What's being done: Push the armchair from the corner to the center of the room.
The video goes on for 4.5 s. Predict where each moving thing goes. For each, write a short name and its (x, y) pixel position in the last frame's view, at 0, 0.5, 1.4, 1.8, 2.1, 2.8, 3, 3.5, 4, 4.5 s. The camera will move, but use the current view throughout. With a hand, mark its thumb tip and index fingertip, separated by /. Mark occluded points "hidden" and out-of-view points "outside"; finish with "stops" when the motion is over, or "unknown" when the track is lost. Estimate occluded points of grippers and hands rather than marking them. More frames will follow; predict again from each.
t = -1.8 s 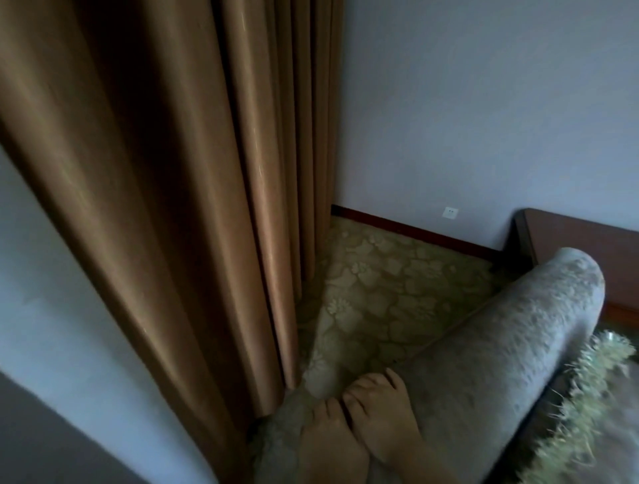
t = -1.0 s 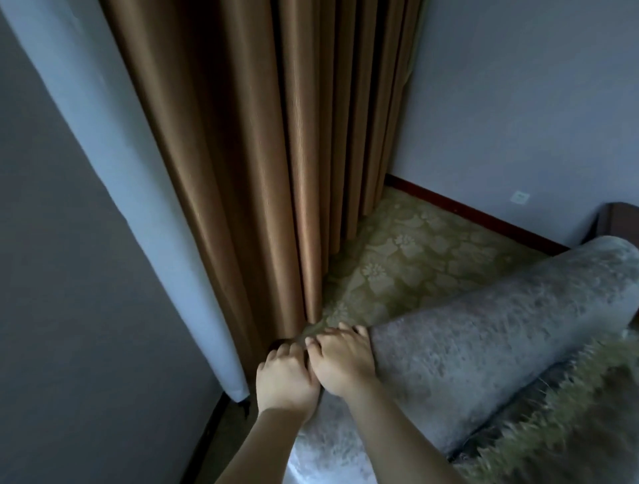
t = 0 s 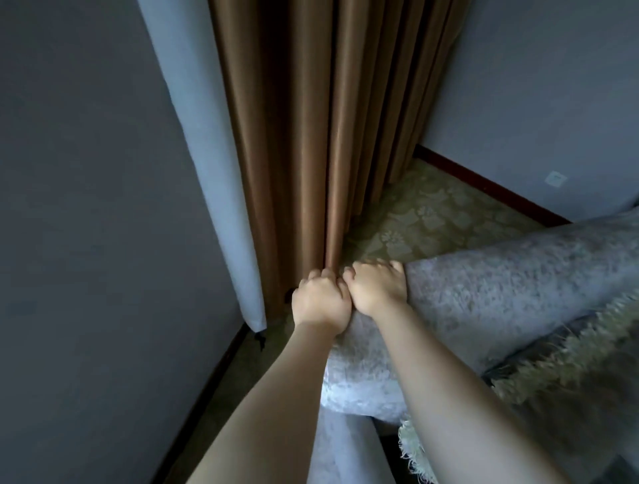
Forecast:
grey velvet armchair: (489, 344) (446, 366) (500, 416) (463, 425) (450, 413) outside outside outside outside outside
left hand: (336, 275)/(331, 283) (301, 309)/(299, 317) (308, 355)/(305, 371) (293, 362)/(292, 369) (294, 357)/(291, 364) (289, 439)/(288, 463) (286, 439)/(284, 453) (286, 433)/(285, 446) outside outside
right hand: (348, 263)/(353, 274) (319, 297)/(329, 313) (323, 336)/(330, 337) (315, 341)/(324, 357) (314, 337)/(324, 354) (311, 409)/(320, 412) (312, 403)/(321, 414) (310, 398)/(320, 405) (324, 461)/(329, 448) (312, 483)/(320, 475)

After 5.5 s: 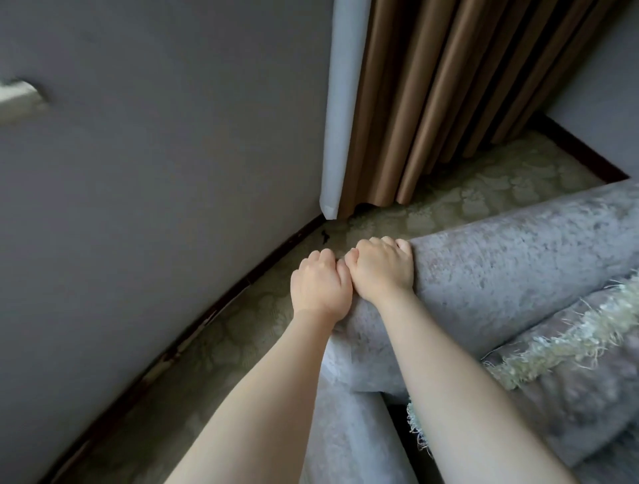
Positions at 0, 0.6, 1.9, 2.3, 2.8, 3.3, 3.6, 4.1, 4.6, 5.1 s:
grey velvet armchair: (484, 324) (455, 302) (462, 364) (472, 374) (485, 427) (453, 421) (470, 414) outside outside outside
left hand: (339, 254)/(335, 271) (336, 250)/(332, 267) (319, 301)/(317, 319) (320, 304)/(318, 316) (312, 359)/(311, 367) (310, 353)/(308, 370) (312, 352)/(311, 359) (307, 440)/(304, 440) (307, 430)/(305, 440) (324, 463)/(317, 459)
right hand: (355, 246)/(360, 258) (356, 240)/(360, 258) (340, 284)/(346, 299) (343, 286)/(347, 302) (337, 334)/(344, 349) (335, 327)/(341, 341) (336, 326)/(340, 342) (332, 397)/(340, 405) (333, 392)/(339, 399) (341, 417)/(352, 425)

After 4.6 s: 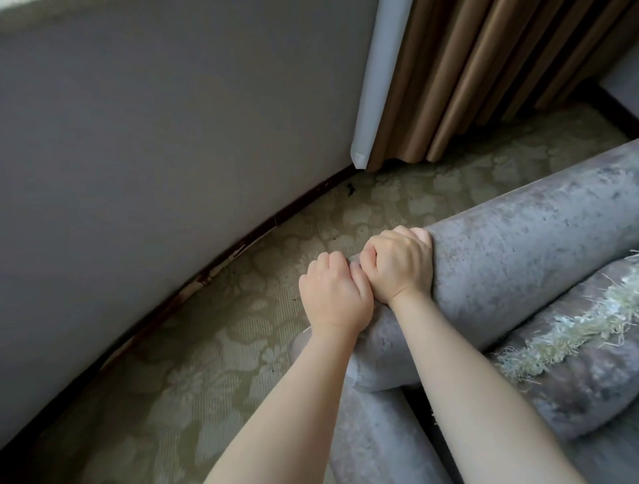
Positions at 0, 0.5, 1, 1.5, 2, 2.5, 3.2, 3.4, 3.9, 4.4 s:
grey velvet armchair: (494, 319) (523, 340) (511, 386) (507, 369) (574, 424) (547, 457) (565, 454) outside outside outside
left hand: (352, 261)/(347, 278) (365, 281)/(356, 292) (351, 321)/(347, 338) (353, 315)/(349, 328) (368, 366)/(362, 373) (362, 393)/(354, 396) (363, 391)/(358, 394) (368, 461)/(366, 469) outside outside/(349, 474)
right hand: (374, 243)/(375, 261) (379, 263)/(385, 278) (376, 299)/(377, 313) (372, 290)/(375, 305) (386, 340)/(388, 343) (382, 360)/(382, 361) (378, 357)/(380, 353) (383, 430)/(384, 411) (383, 457)/(387, 449) (374, 435)/(375, 425)

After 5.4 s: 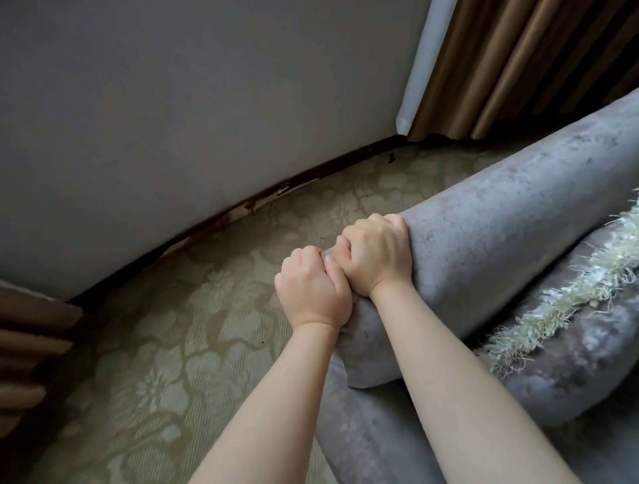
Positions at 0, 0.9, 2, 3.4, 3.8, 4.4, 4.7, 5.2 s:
grey velvet armchair: (474, 304) (476, 321) (472, 316) (470, 348) (484, 371) (487, 379) (476, 381) (482, 381)
left hand: (328, 256)/(324, 269) (319, 306)/(316, 319) (319, 298)/(309, 281) (303, 393)/(298, 380) (302, 470)/(298, 475) outside outside/(296, 470) outside
right hand: (345, 234)/(353, 252) (335, 290)/(343, 289) (337, 275)/(344, 288) (319, 350)/(333, 350) (324, 443)/(337, 427) (322, 448)/(339, 440) (312, 441)/(330, 425) outside/(323, 441)

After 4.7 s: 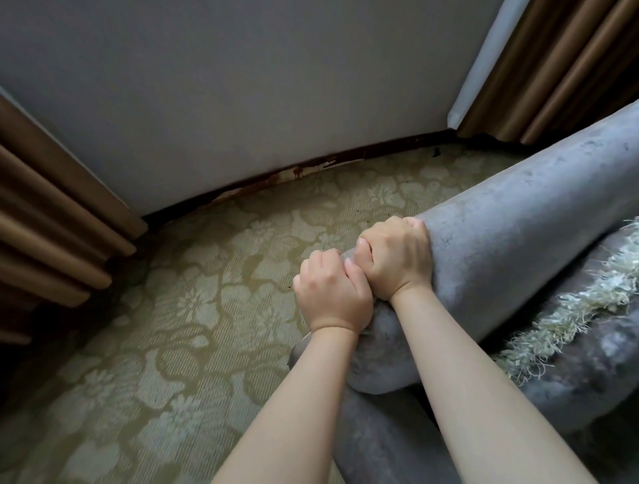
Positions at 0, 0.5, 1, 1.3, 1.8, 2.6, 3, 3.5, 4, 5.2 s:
grey velvet armchair: (484, 314) (486, 302) (486, 318) (508, 323) (522, 320) (537, 398) stops
left hand: (350, 260)/(342, 270) (345, 283)/(341, 290) (348, 290)/(339, 294) (350, 291)/(344, 303) (354, 293)/(341, 310) (373, 234)/(363, 226) (331, 167)/(330, 167) (462, 122)/(465, 123) (591, 102)/(608, 102) outside
right hand: (362, 238)/(370, 252) (361, 261)/(364, 258) (364, 267)/(367, 274) (363, 265)/(366, 279) (362, 265)/(364, 279) (429, 222)/(497, 207) (435, 221)/(513, 210) (520, 175)/(591, 183) (613, 128)/outside outside

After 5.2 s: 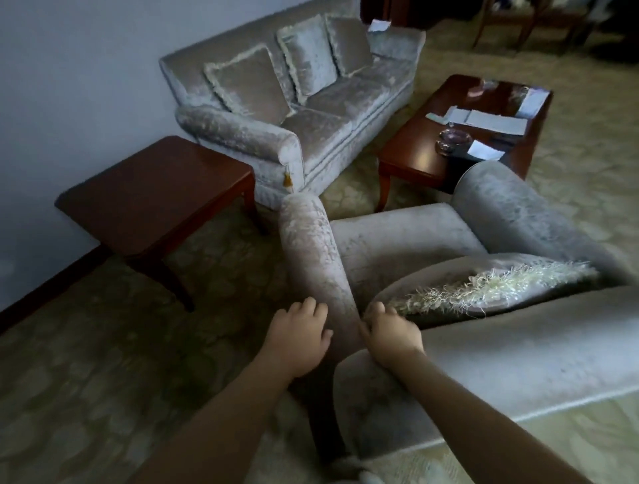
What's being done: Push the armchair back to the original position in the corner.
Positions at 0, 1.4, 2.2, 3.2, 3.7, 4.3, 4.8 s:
grey velvet armchair: (449, 304) (449, 304) (475, 335) (460, 356) (468, 350) (443, 346) (455, 337)
left hand: (331, 327)/(322, 310) (387, 300)/(401, 296) (434, 468)/(429, 457) (371, 438)/(368, 403) (363, 419)/(373, 415) (324, 408)/(326, 384) (314, 379)/(328, 378)
right hand: (361, 322)/(376, 317) (416, 383)/(422, 445) (406, 455)/(398, 461) (351, 432)/(339, 429) (345, 408)/(342, 425) (305, 401)/(298, 405) (299, 369)/(297, 387)

